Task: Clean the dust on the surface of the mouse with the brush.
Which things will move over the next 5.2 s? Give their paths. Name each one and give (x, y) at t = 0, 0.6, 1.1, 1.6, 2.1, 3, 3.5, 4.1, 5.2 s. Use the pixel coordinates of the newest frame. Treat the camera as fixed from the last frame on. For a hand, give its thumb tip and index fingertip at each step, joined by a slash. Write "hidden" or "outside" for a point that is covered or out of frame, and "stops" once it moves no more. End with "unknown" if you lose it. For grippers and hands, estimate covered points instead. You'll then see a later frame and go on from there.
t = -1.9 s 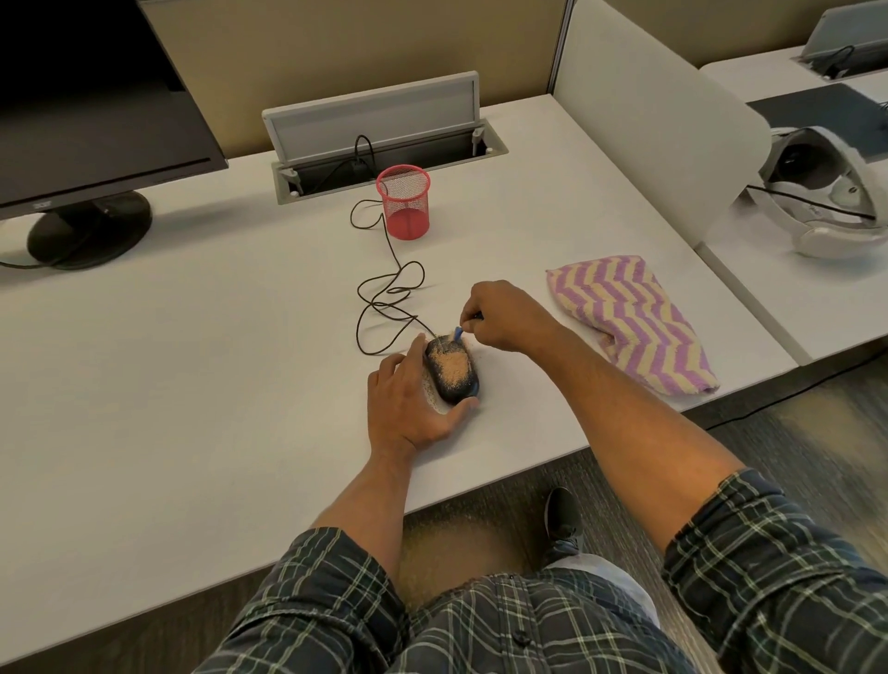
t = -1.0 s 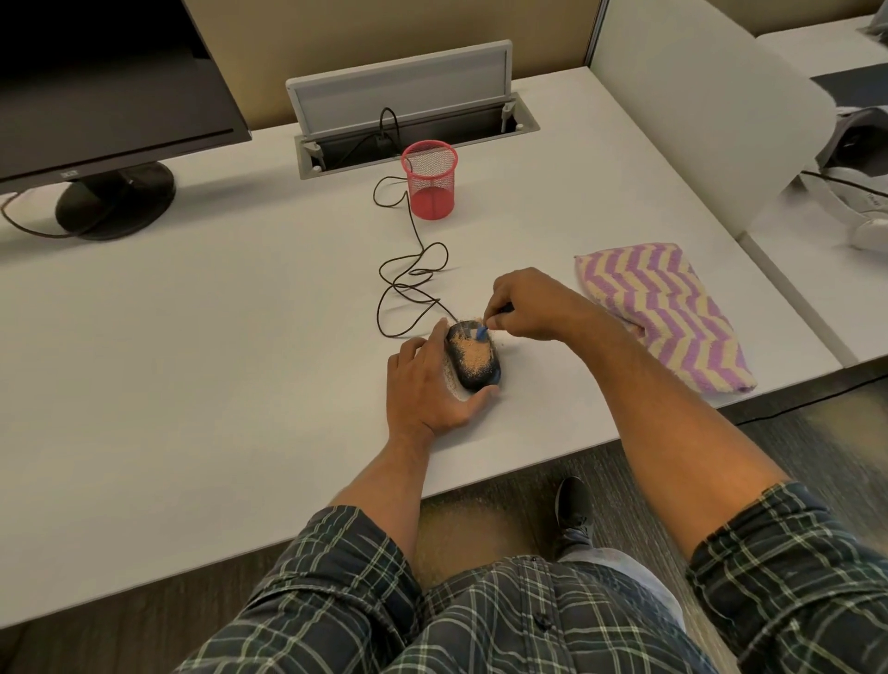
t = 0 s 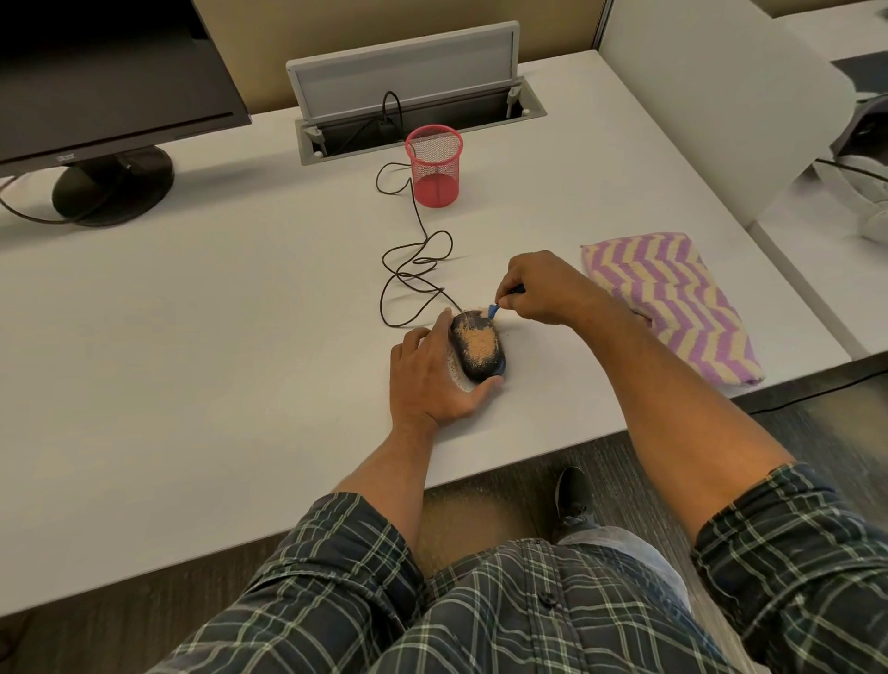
small blue brush: (493, 310) (474, 314) (472, 318) (470, 319) (474, 305) (468, 320) (462, 316) (464, 316) (463, 328)
right hand: (504, 300)/(496, 302) (487, 304)/(477, 305) (478, 312)/(477, 306) (477, 316)/(475, 306) (481, 304)/(474, 297) (474, 315)/(469, 310) (466, 316)/(464, 312) (471, 316)/(469, 311) (474, 322)/(463, 319)

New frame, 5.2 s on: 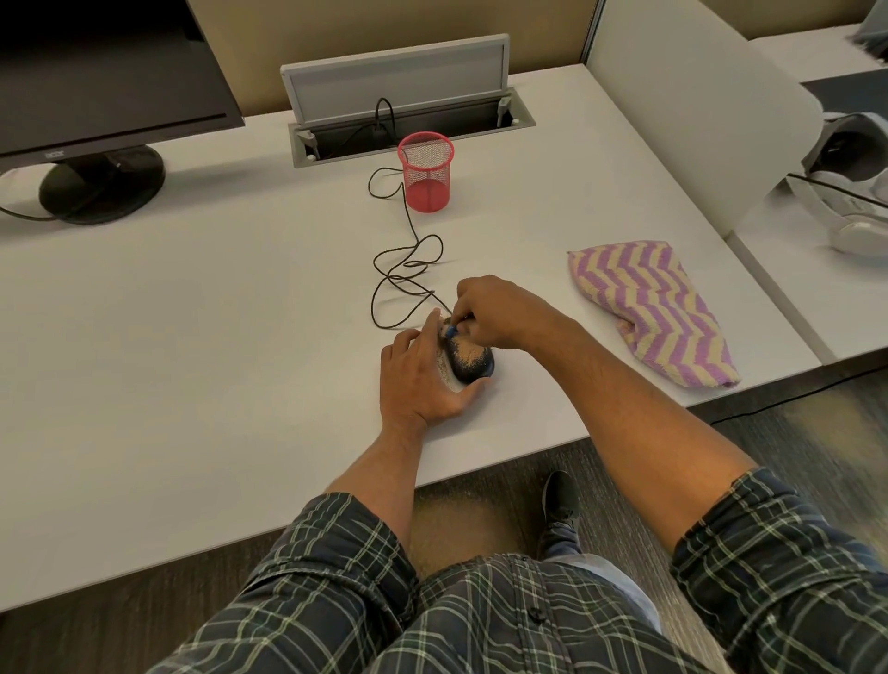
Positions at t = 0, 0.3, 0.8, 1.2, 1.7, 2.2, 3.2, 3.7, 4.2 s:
small blue brush: (452, 329) (457, 324) (461, 330) (449, 325) (462, 321) (473, 324) (469, 319) (476, 320) (475, 323)
right hand: (463, 324)/(452, 321) (467, 319)/(457, 315) (466, 321)/(461, 318) (457, 317)/(451, 317) (473, 312)/(464, 312) (483, 316)/(473, 314) (481, 312)/(475, 312) (489, 308)/(479, 308) (487, 316)/(480, 316)

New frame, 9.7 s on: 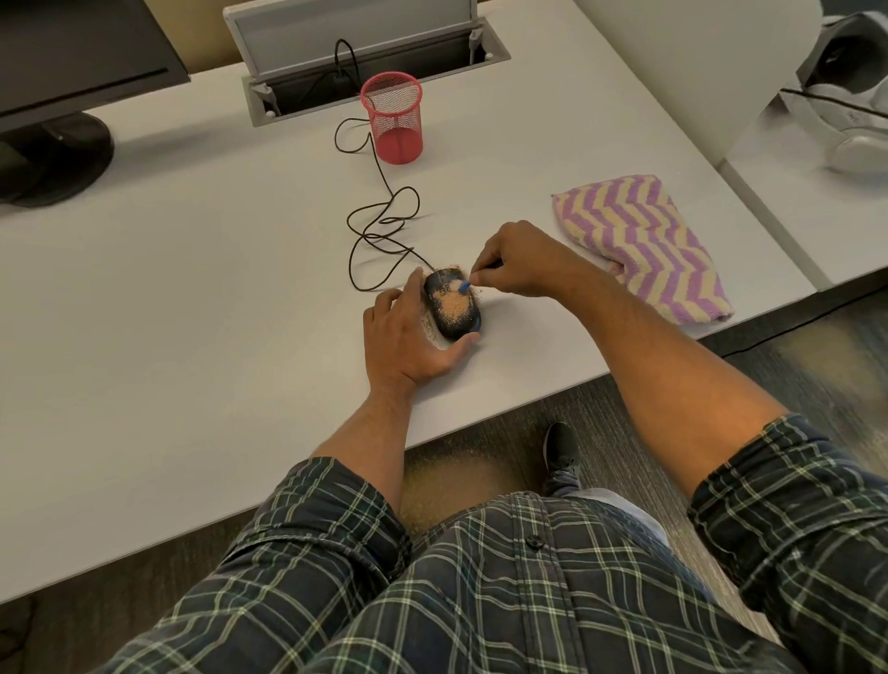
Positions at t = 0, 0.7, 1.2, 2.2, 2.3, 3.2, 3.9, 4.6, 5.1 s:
small blue brush: (465, 286) (458, 275) (456, 264) (465, 286) (470, 276) (467, 286) (468, 273) (458, 268) (470, 278)

